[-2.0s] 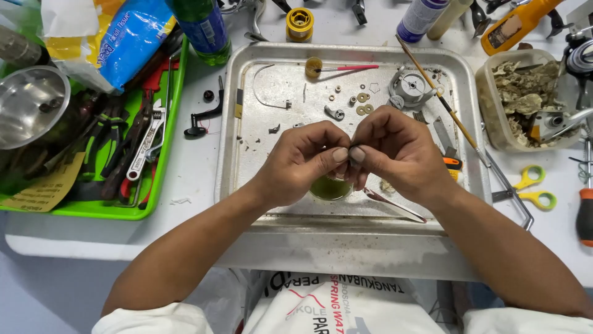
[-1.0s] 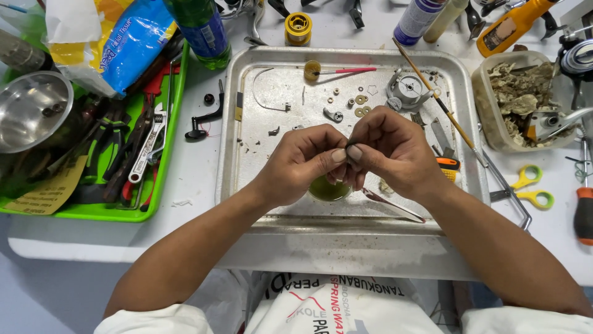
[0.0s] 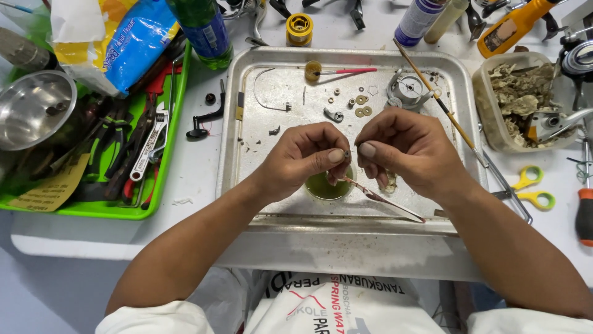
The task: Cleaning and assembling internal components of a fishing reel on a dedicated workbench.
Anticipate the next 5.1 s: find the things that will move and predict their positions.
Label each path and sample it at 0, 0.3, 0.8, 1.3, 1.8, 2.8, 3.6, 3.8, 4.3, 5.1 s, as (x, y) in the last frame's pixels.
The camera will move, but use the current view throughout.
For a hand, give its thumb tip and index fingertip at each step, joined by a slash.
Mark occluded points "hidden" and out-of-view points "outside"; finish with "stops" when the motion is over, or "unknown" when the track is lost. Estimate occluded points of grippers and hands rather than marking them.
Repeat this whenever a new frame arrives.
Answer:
small gray-green sandpaper piece: (359, 151) (354, 155) (351, 161) (351, 161) (350, 152) (352, 162) hidden hidden hidden (358, 162)
left hand: (341, 153)/(350, 156) (345, 158)/(350, 160) (348, 164)/(351, 171) (347, 164)/(352, 172) (346, 155)/(354, 158) (346, 160)/(350, 163) (344, 169)/(348, 178) (342, 158)/(347, 165) (340, 158)/(344, 162) (348, 162)/(355, 169)
right hand: (365, 151)/(361, 144) (359, 161)/(354, 147) (354, 167)/(351, 157) (353, 167)/(351, 159) (354, 152)/(353, 146) (353, 166)/(352, 161) (356, 171)/(357, 163) (351, 161)/(353, 161) (349, 161)/(353, 161) (364, 162)/(362, 159)

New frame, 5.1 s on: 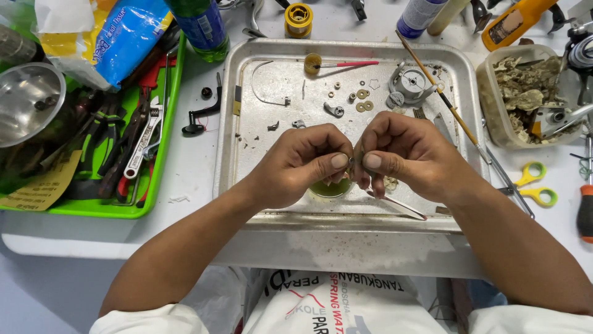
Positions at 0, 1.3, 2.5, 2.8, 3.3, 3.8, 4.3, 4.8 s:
small gray-green sandpaper piece: (359, 160) (356, 153) (355, 162) (355, 160) (354, 157) (353, 153) (352, 149) (352, 148)
left hand: (349, 159)/(357, 167) (348, 163)/(355, 166) (348, 161)/(357, 163) (349, 163)/(358, 165) (350, 159)/(357, 161) (350, 156)/(358, 159) stops
right hand: (366, 159)/(363, 156) (357, 160)/(357, 157) (356, 169)/(358, 162) (358, 166)/(359, 161) (357, 164)/(358, 159) (356, 159)/(357, 155) (354, 154)/(355, 151) (353, 154)/(354, 150)

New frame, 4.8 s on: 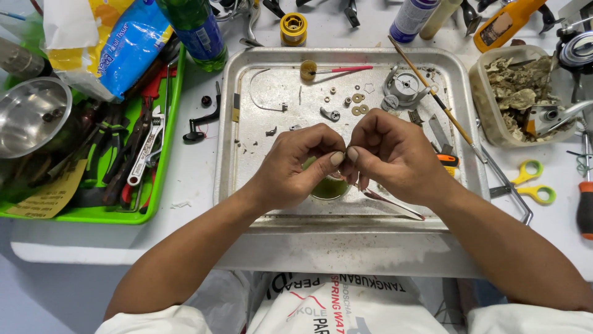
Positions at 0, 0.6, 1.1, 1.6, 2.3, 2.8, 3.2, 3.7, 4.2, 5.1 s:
small gray-green sandpaper piece: (347, 150) (345, 153) (345, 154) (349, 153) (345, 166) (343, 166) (351, 160) (338, 174) (330, 178) (347, 159)
left hand: (346, 156)/(354, 157) (343, 155)/(352, 155) (344, 156)/(353, 156) (335, 151)/(347, 155) (340, 166)/(346, 171) (339, 163)/(345, 166) (339, 158)/(347, 163) (343, 172)/(351, 179) (344, 176)/(347, 183) (337, 156)/(342, 163)
right hand: (348, 156)/(349, 151) (349, 158)/(348, 153) (347, 159)/(347, 154) (353, 155)/(348, 152) (349, 171)/(349, 155) (346, 168)/(345, 169) (362, 160)/(355, 160) (347, 174)/(346, 164) (345, 178)/(347, 167) (356, 154)/(348, 153)

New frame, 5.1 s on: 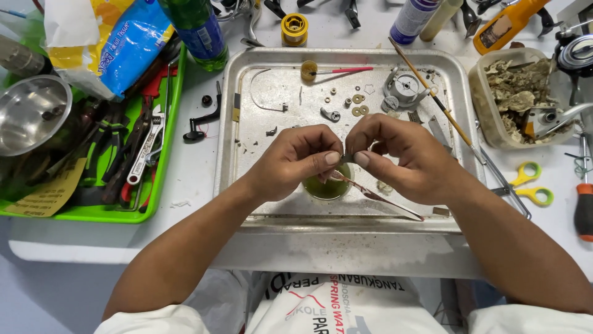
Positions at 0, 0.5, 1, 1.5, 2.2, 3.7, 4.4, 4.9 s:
small gray-green sandpaper piece: (348, 159) (343, 169) (344, 173) (341, 167) (342, 169) (344, 170) (341, 169) (350, 162)
left hand: (338, 156)/(343, 163) (343, 169)/(347, 178) (343, 172)/(346, 181) (344, 165)/(346, 176) (344, 166)/(347, 177) (344, 166)/(349, 175) (339, 163)/(347, 169) (333, 158)/(343, 163)
right hand: (358, 154)/(349, 153) (351, 169)/(351, 166) (350, 174)/(351, 169) (348, 170)/(347, 165) (348, 169)/(347, 165) (351, 170)/(350, 165) (351, 171)/(351, 165) (362, 162)/(360, 157)

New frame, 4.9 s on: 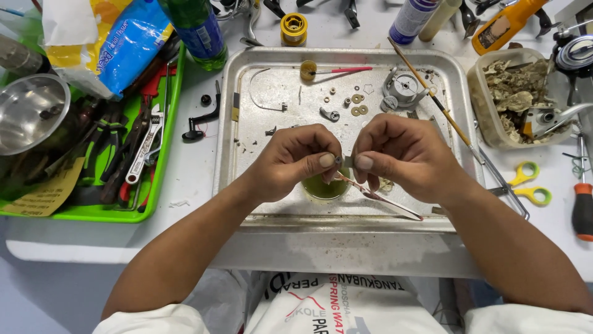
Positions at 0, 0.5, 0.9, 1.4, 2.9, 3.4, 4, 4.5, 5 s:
small gray-green sandpaper piece: (349, 161) (337, 164) (360, 138) (338, 158) (345, 158) (339, 156) (342, 159) (339, 151) (346, 152)
right hand: (361, 162)/(359, 157) (347, 168)/(349, 163) (368, 136)/(367, 140) (348, 160)/(352, 156) (350, 158)/(349, 152) (347, 158)/(347, 156) (346, 159)/(347, 157) (345, 154)/(344, 152) (350, 153)/(350, 153)

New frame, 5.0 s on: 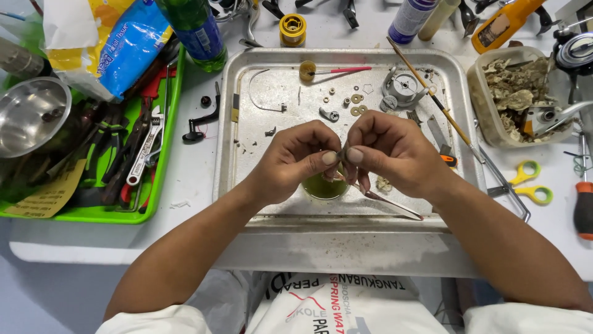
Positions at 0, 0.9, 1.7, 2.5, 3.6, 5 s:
small gray-green sandpaper piece: (345, 152) (346, 154) (334, 159) (334, 162) (337, 164) (333, 167)
left hand: (334, 156)/(344, 154) (339, 159)/(349, 159) (346, 162)/(352, 163) (341, 163)/(346, 166) stops
right hand: (349, 153)/(349, 153) (349, 156)/(349, 154) (344, 156)/(344, 146) (346, 161)/(344, 154) stops

